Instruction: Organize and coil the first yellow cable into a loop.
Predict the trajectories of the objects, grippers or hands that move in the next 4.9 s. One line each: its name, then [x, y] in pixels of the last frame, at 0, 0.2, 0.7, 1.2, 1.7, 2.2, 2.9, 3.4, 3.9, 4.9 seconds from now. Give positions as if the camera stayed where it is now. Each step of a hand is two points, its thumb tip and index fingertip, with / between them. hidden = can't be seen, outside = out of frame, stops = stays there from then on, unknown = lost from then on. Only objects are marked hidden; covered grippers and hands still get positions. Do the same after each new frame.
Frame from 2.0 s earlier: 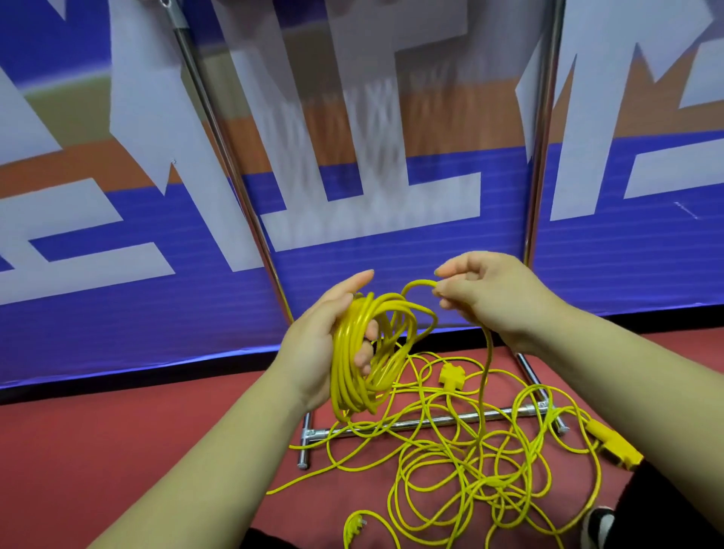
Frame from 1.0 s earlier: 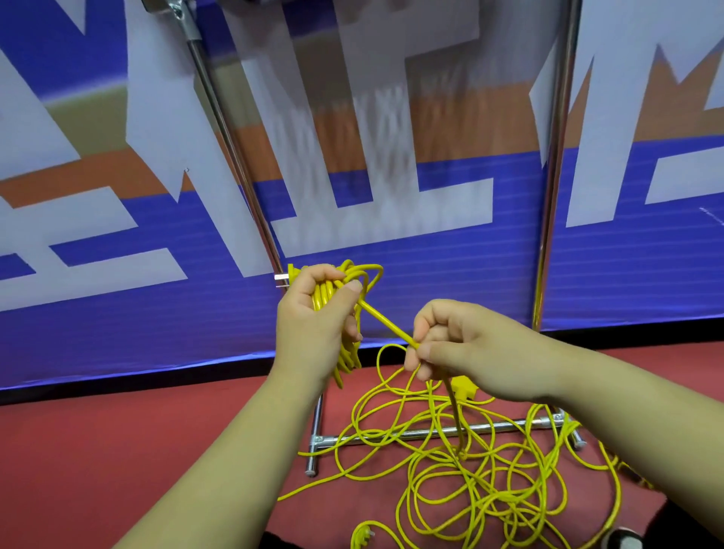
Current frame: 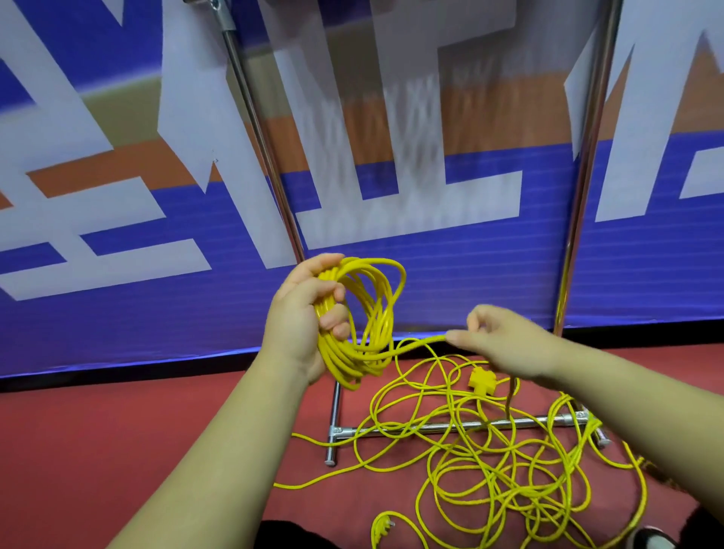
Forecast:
yellow extension cable: [364, 345] [383, 336] [429, 369] [392, 314] [416, 373] [482, 375] [434, 336] [412, 353] [354, 362] [403, 356]
left hand: [336, 291]/[343, 260] [390, 310]/[399, 291] [442, 321]/[443, 340] [356, 252]/[371, 265] [421, 333]/[430, 327] [487, 346]/[499, 345] [424, 283]/[440, 285] [408, 281]/[423, 280] [342, 301]/[324, 286] [389, 283]/[412, 277]
right hand: [443, 336]/[474, 338] [468, 301]/[473, 294] [479, 302]/[481, 297] [483, 341]/[492, 332] [468, 300]/[478, 291] [482, 277]/[493, 267] [462, 322]/[476, 305] [425, 331]/[438, 318] [492, 297]/[496, 287] [479, 268]/[482, 264]

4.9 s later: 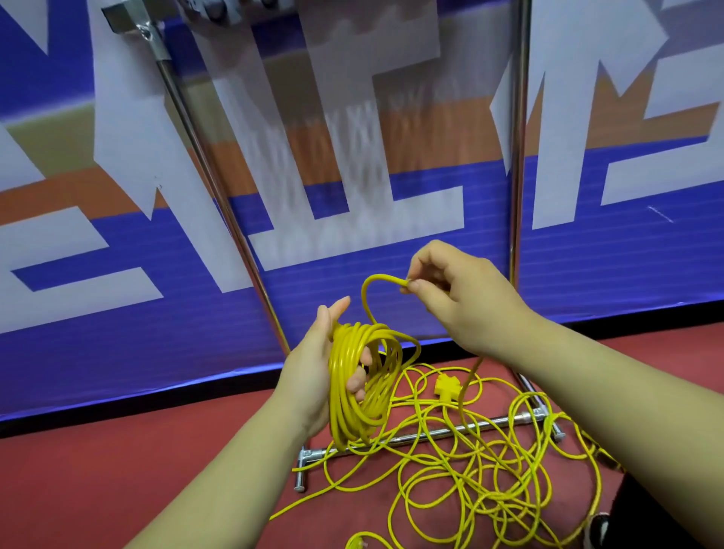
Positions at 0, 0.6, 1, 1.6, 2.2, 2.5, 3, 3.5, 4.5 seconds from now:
yellow extension cable: [346, 376] [363, 378] [328, 349] [284, 364] [371, 402] [406, 395] [304, 340] [273, 390] [356, 399]
left hand: [330, 305]/[355, 295] [348, 298]/[375, 313] [306, 307]/[287, 288] [256, 301]/[253, 279] [390, 361]/[394, 354] [417, 359]/[420, 369] [265, 282]/[277, 287] [262, 330]/[263, 316] [370, 361]/[383, 305]
right hand: [412, 285]/[413, 281] [393, 330]/[395, 325] [381, 377]/[386, 366] [384, 381]/[413, 372] [393, 315]/[402, 310] [411, 315]/[424, 310] [426, 344]/[430, 338] [413, 340]/[416, 341] [414, 295]/[416, 293]

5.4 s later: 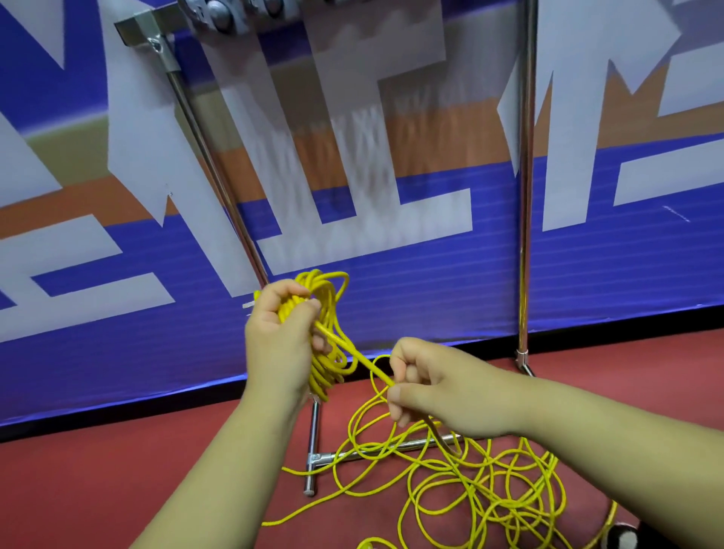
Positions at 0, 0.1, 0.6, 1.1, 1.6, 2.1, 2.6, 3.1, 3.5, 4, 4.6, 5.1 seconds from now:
yellow extension cable: [329, 336] [310, 343] [267, 353] [282, 358] [353, 388] [372, 361] [333, 401] [388, 409] [311, 350] [268, 396] [370, 400] [394, 420]
left hand: [316, 303]/[308, 294] [285, 306]/[280, 292] [233, 313]/[233, 292] [238, 299]/[234, 288] [343, 350]/[359, 338] [389, 392]/[409, 392] [347, 376]/[364, 374] [400, 372]/[415, 362] [268, 291]/[280, 296] [254, 337]/[240, 323] [346, 338]/[365, 318] [393, 369]/[390, 331]
right hand: [391, 389]/[402, 380] [388, 406]/[399, 397] [386, 414]/[412, 411] [396, 415]/[428, 414] [431, 320]/[449, 321] [424, 332]/[430, 322] [465, 360]/[467, 356] [412, 343]/[419, 333] [445, 343]/[459, 340] [433, 325]/[448, 323] [452, 287]/[453, 277] [470, 238]/[477, 230]

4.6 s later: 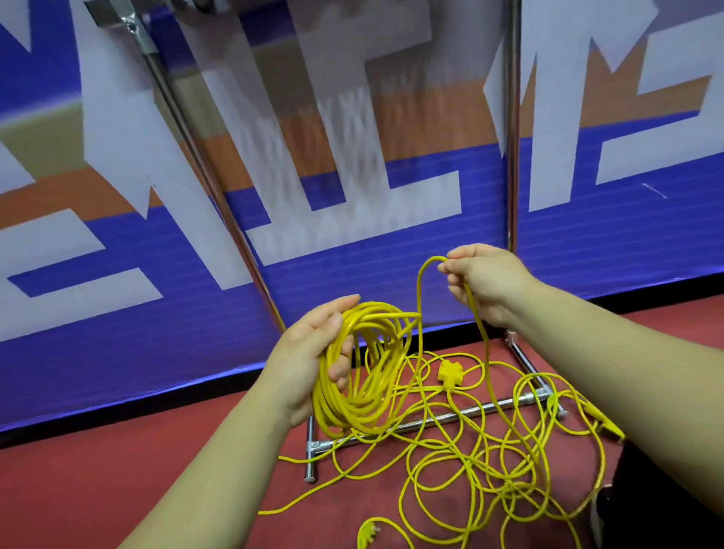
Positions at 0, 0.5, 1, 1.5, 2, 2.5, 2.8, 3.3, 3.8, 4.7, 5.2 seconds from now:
yellow extension cable: [371, 379] [395, 398] [377, 380] [327, 352] [307, 359] [383, 385] [353, 341] [272, 366] [325, 347] [387, 375] [357, 334]
left hand: [345, 319]/[363, 299] [392, 348]/[387, 312] [334, 300]/[365, 310] [304, 310]/[284, 296] [286, 308]/[281, 278] [393, 337]/[400, 333] [344, 295]/[353, 290] [246, 315]/[242, 304] [294, 291]/[302, 271] [396, 343]/[407, 288] [345, 308]/[361, 285]
right hand: [446, 266]/[447, 256] [462, 217]/[470, 208] [394, 314]/[396, 305] [398, 391]/[407, 375] [411, 342]/[430, 342] [404, 300]/[422, 297] [416, 316]/[431, 311] [427, 323]/[434, 321] [445, 331]/[439, 334] [422, 300]/[418, 291] [420, 319]/[422, 310]

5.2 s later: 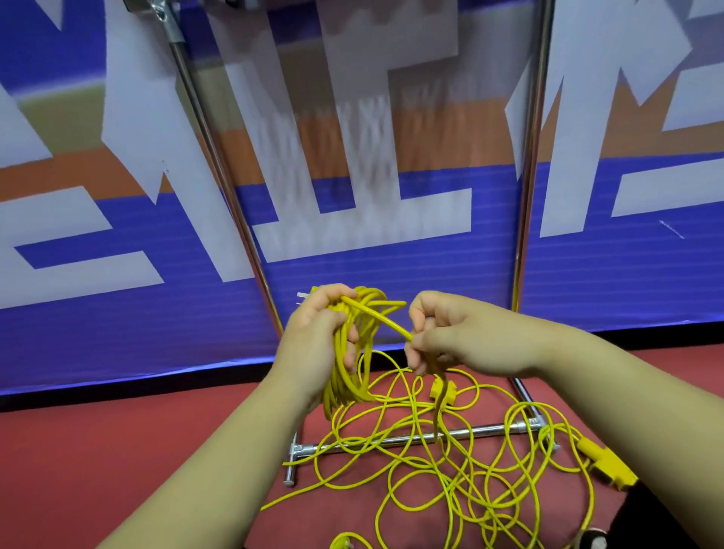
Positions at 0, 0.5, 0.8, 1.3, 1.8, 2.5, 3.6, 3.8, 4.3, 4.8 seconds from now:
yellow extension cable: [348, 345] [321, 342] [306, 337] [296, 350] [359, 386] [307, 371] [375, 386] [382, 396] [371, 363] [302, 365]
left hand: [340, 317]/[358, 296] [314, 295]/[297, 277] [280, 294]/[267, 272] [263, 289]/[260, 274] [382, 349]/[386, 334] [299, 310]/[297, 305] [366, 328]/[390, 303] [378, 353]/[390, 303] [365, 330]/[386, 312] [286, 289]/[290, 301]
right hand: [414, 337]/[418, 329] [382, 381]/[387, 383] [381, 394]/[396, 398] [397, 384]/[433, 383] [402, 310]/[406, 305] [440, 330]/[443, 329] [436, 298]/[426, 289] [422, 317]/[417, 307] [417, 339]/[421, 327] [402, 355]/[408, 345]

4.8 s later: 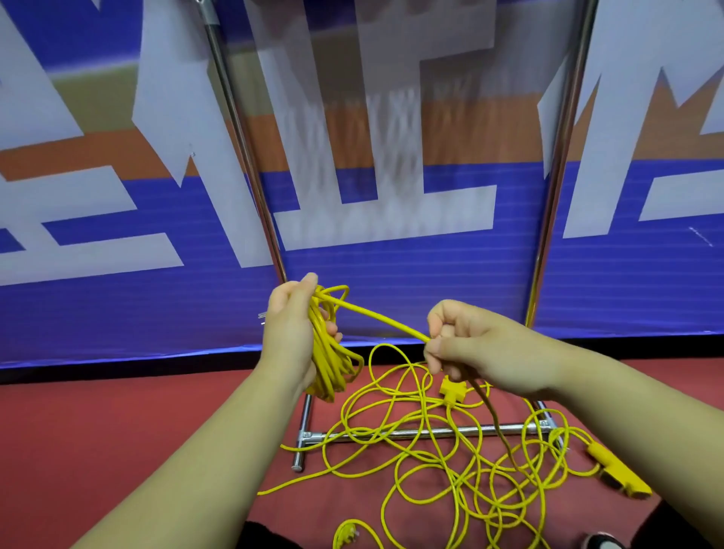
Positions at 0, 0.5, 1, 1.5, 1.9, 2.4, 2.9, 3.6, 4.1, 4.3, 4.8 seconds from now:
yellow extension cable: [327, 351] [320, 327] [345, 343] [388, 344] [313, 335] [315, 328] [380, 361] [392, 373] [340, 319] [299, 320] [316, 325]
left hand: [313, 275]/[315, 288] [289, 271]/[281, 259] [363, 305]/[365, 290] [386, 298]/[394, 313] [289, 272]/[298, 278] [286, 265]/[295, 262] [358, 284]/[392, 293] [385, 291]/[415, 316] [333, 273]/[316, 258] [294, 277]/[271, 262] [297, 276]/[287, 253]
right hand: [427, 346]/[434, 336] [395, 405]/[416, 413] [435, 331]/[440, 322] [442, 316]/[457, 309] [453, 348]/[454, 338] [456, 351]/[451, 352] [475, 277]/[473, 271] [421, 334]/[426, 325] [411, 372]/[421, 369] [409, 391]/[422, 389] [406, 389]/[432, 387]

